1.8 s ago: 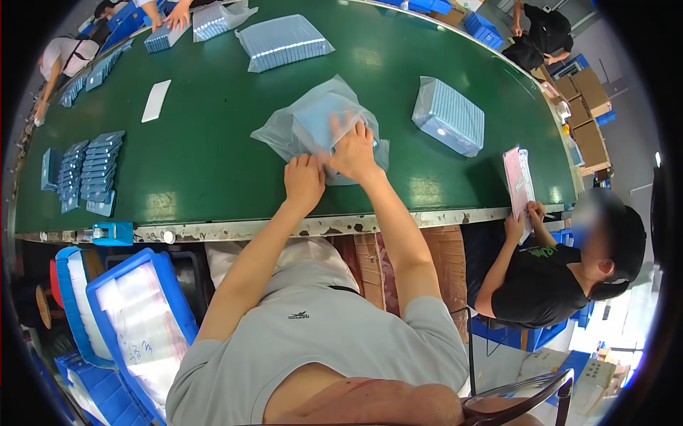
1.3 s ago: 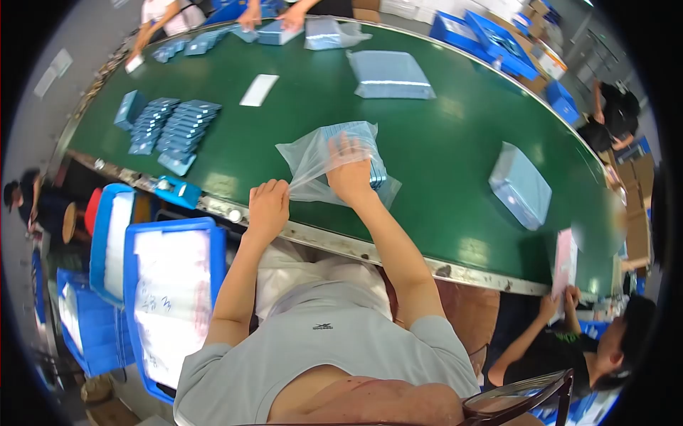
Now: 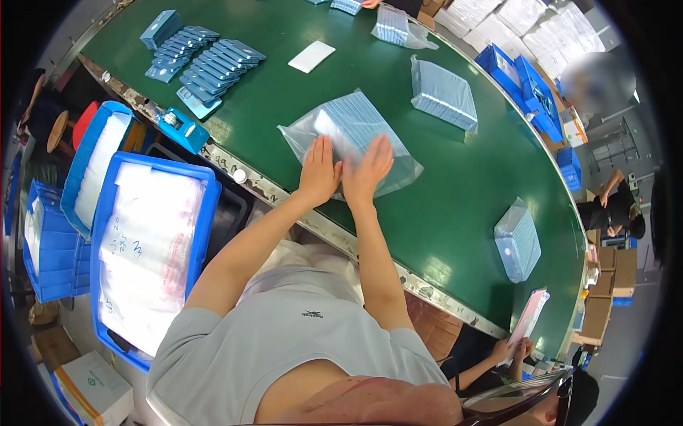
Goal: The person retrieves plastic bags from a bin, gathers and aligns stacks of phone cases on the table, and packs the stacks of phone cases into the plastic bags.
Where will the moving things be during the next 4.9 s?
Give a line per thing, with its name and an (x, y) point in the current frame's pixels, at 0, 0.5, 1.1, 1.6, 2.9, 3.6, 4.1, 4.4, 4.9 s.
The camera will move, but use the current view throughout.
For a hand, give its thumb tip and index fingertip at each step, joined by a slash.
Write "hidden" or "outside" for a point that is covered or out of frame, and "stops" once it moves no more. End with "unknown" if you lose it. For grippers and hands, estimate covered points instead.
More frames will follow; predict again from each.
clear plastic bag: (350, 143) (364, 142) (403, 171) stops
stack of blue phone cases: (357, 130) (389, 129) (424, 162) stops
stack of blue phone cases: (219, 72) (219, 72) (224, 69) (277, 95) (289, 122) (301, 108) (311, 146) (315, 153) (321, 149)
left hand: (337, 162)/(323, 137) (326, 125)/(331, 118) (208, 74)/(199, 85) (270, 94)/(265, 106) (282, 153)/(261, 119) (262, 150)/(260, 135) (280, 169)/(287, 139) (298, 154)/(283, 151) (244, 127)/(242, 117)
right hand: (349, 159)/(378, 136) (361, 136)/(372, 112) (231, 63)/(252, 47) (279, 96)/(293, 96) (287, 153)/(316, 124) (287, 150)/(307, 117) (331, 127)/(336, 131) (309, 170)/(348, 133) (316, 177)/(350, 137)

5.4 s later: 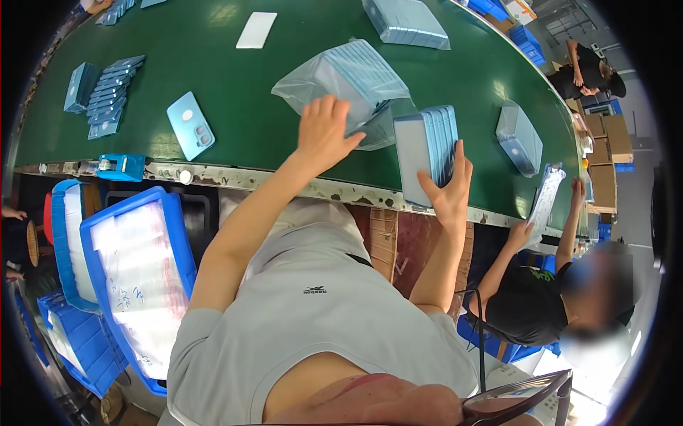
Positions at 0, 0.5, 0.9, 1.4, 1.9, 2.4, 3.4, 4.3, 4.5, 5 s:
clear plastic bag: (344, 91) (347, 90) (360, 96) (367, 99) (368, 97) (326, 82) (280, 63) (295, 66) (297, 70) (304, 67)
stack of blue phone cases: (361, 77) (361, 77) (361, 77) (361, 77) (361, 77) (342, 63) (299, 44) (320, 41) (323, 46) (333, 48)
stack of blue phone cases: (427, 152) (411, 147) (405, 155) (384, 150) (361, 115) (304, 87) (254, 57) (264, 58) (266, 59) (273, 57)
single blue phone case: (191, 126) (191, 126) (191, 126) (191, 126) (191, 126) (191, 126) (248, 134) (299, 91) hidden hidden
left hand: (357, 128)/(347, 106) (323, 122)/(331, 107) (344, 127)/(340, 120) (349, 129)/(342, 126) (343, 130)/(339, 129) (316, 132)/(315, 135) (233, 91)/(229, 94) (299, 79)/(311, 56) (295, 90)/(320, 66) (293, 93)/(329, 78)
right hand: (421, 174)/(460, 143) (407, 173)/(445, 139) (406, 183)/(438, 144) (389, 173)/(407, 129) (356, 162)/(406, 113) (319, 137)/(341, 110) (275, 133)/(274, 123) (302, 93)/(315, 92) (323, 112)/(324, 104) (340, 125)/(342, 123)

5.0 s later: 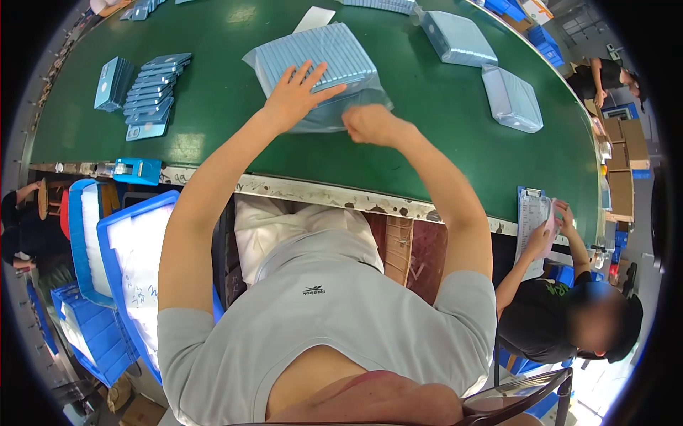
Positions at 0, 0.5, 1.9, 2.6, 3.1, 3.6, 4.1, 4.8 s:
clear plastic bag: (317, 75) (324, 77) (325, 62) (333, 62) (421, 113) (497, 120) stops
left hand: (307, 100)/(342, 85) (310, 106)/(326, 96) (280, 87)/(275, 83) (183, 232)/(176, 225) (158, 233)/(157, 229) (167, 259)/(163, 260) (208, 352)/(176, 352) (203, 335)/(193, 338)
right hand: (355, 132)/(357, 130) (431, 264)/(431, 265) (376, 67)/(374, 69) (284, 60)/(280, 31) (384, 107)/(373, 82) (293, 98)/(288, 79) (317, 99)/(310, 83) (333, 113)/(326, 94)

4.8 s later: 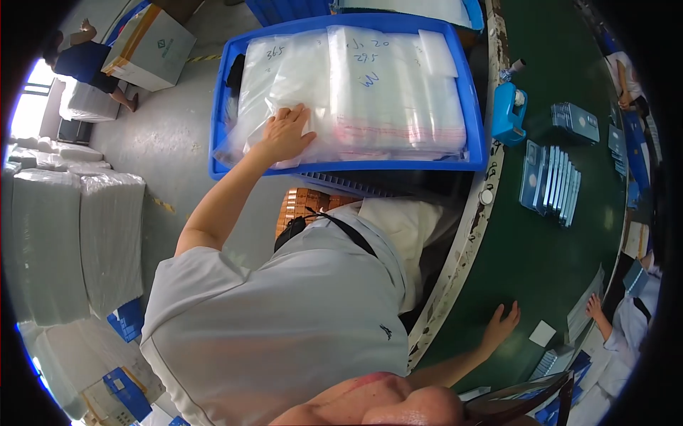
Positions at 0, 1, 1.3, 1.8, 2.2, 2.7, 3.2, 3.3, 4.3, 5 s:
clear plastic bag: (288, 106) (373, 99) (478, 152) (483, 281) (475, 284) (475, 284) (475, 284) (475, 284) (475, 284) (490, 311)
stack of blue phone cases: (551, 181) (551, 181) (551, 181) (551, 181) (556, 195) (569, 200) (583, 232) (574, 231) (560, 241) (456, 362)
left hand: (314, 131)/(307, 114) (400, 84)/(402, 81) (494, 158)/(500, 161) (490, 311)/(490, 310) (526, 193)/(522, 176) (569, 195)/(560, 192) (572, 233)/(582, 196) (558, 232)/(574, 198) (544, 286)/(550, 275) (493, 330)/(492, 324)
right hand: (503, 306)/(517, 301) (496, 318)/(508, 313) (523, 313)/(540, 308) (500, 307)/(511, 302) (566, 216)/(581, 221) (579, 209)/(572, 214) (570, 242)/(583, 250) (555, 239)/(573, 249) (543, 240)/(570, 246) (429, 369)/(465, 369)

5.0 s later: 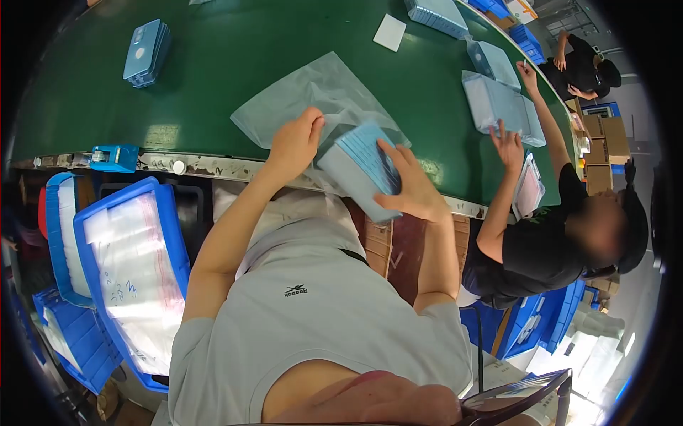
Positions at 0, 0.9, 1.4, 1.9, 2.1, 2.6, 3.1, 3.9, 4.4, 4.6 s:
clear plastic bag: (315, 117) (305, 83) (336, 80) (363, 90) stops
stack of blue phone cases: (365, 168) (317, 64) (343, 64) (374, 75) stops
stack of blue phone cases: (146, 53) (146, 53) (146, 53) (146, 53) (156, 49) (190, 43) (200, 59) (217, 77) (226, 75) (229, 72)
single blue phone case: hidden hidden hidden hidden hidden hidden (211, 81) (187, 122) stops
left hand: (323, 122)/(318, 123) (267, 120)/(266, 98) (307, 105)/(302, 89) (122, 75)/(131, 74) (135, 65)/(149, 73) (170, 45)/(174, 53) (193, 73)/(193, 81) (215, 81)/(200, 93) (222, 79)/(212, 87) (229, 79)/(226, 74)
right hand: (380, 200)/(384, 141) (303, 84)/(313, 54) (322, 82)/(311, 65) (162, 60)/(163, 43) (146, 56)/(156, 43) (201, 29)/(214, 36) (195, 82)/(236, 33) (225, 83)/(242, 67) (233, 79)/(251, 63) (238, 81)/(251, 60)

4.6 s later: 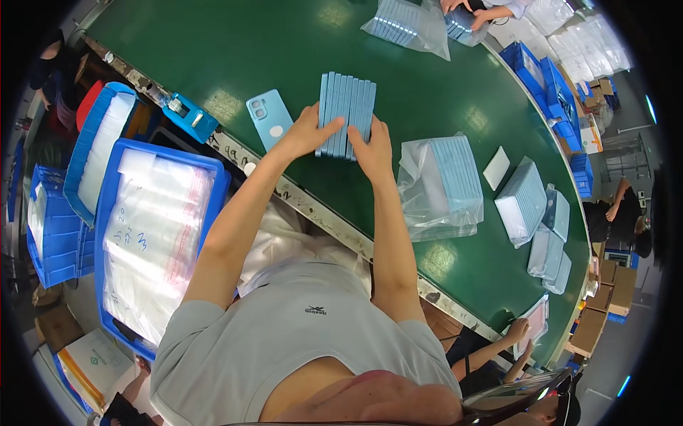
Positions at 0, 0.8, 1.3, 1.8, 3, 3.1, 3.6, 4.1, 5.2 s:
clear plastic bag: (441, 189) (441, 189) (440, 184) (432, 180) (377, 108) (379, 110) (383, 111) (386, 114) (388, 118)
stack of blue phone cases: (457, 177) (457, 177) (457, 177) (457, 177) (457, 177) (457, 177) (457, 177) (457, 177) (419, 113)
stack of blue phone cases: (346, 115) (376, 187) (446, 277) (435, 218) (364, 92) (364, 92) (364, 92) (364, 92) (376, 97)
single blue phone case: (271, 119) (271, 119) (271, 119) (271, 119) (284, 136) (295, 156) (361, 130) (368, 135) hidden
left hand: (343, 122)/(338, 111) (341, 172)/(340, 162) (426, 226)/(428, 220) (426, 229)/(425, 225) (327, 113)/(322, 110) (327, 118)/(321, 112) (350, 115)/(345, 111) (351, 127)/(343, 125) (386, 136)/(416, 136)
right hand: (349, 128)/(367, 112) (373, 209)/(408, 170) (453, 295)/(470, 260) (434, 236)/(462, 213) (287, 162)/(310, 135) (293, 165)/(313, 143) (388, 140)/(390, 131) (385, 135)/(413, 143) (402, 177)/(406, 172)

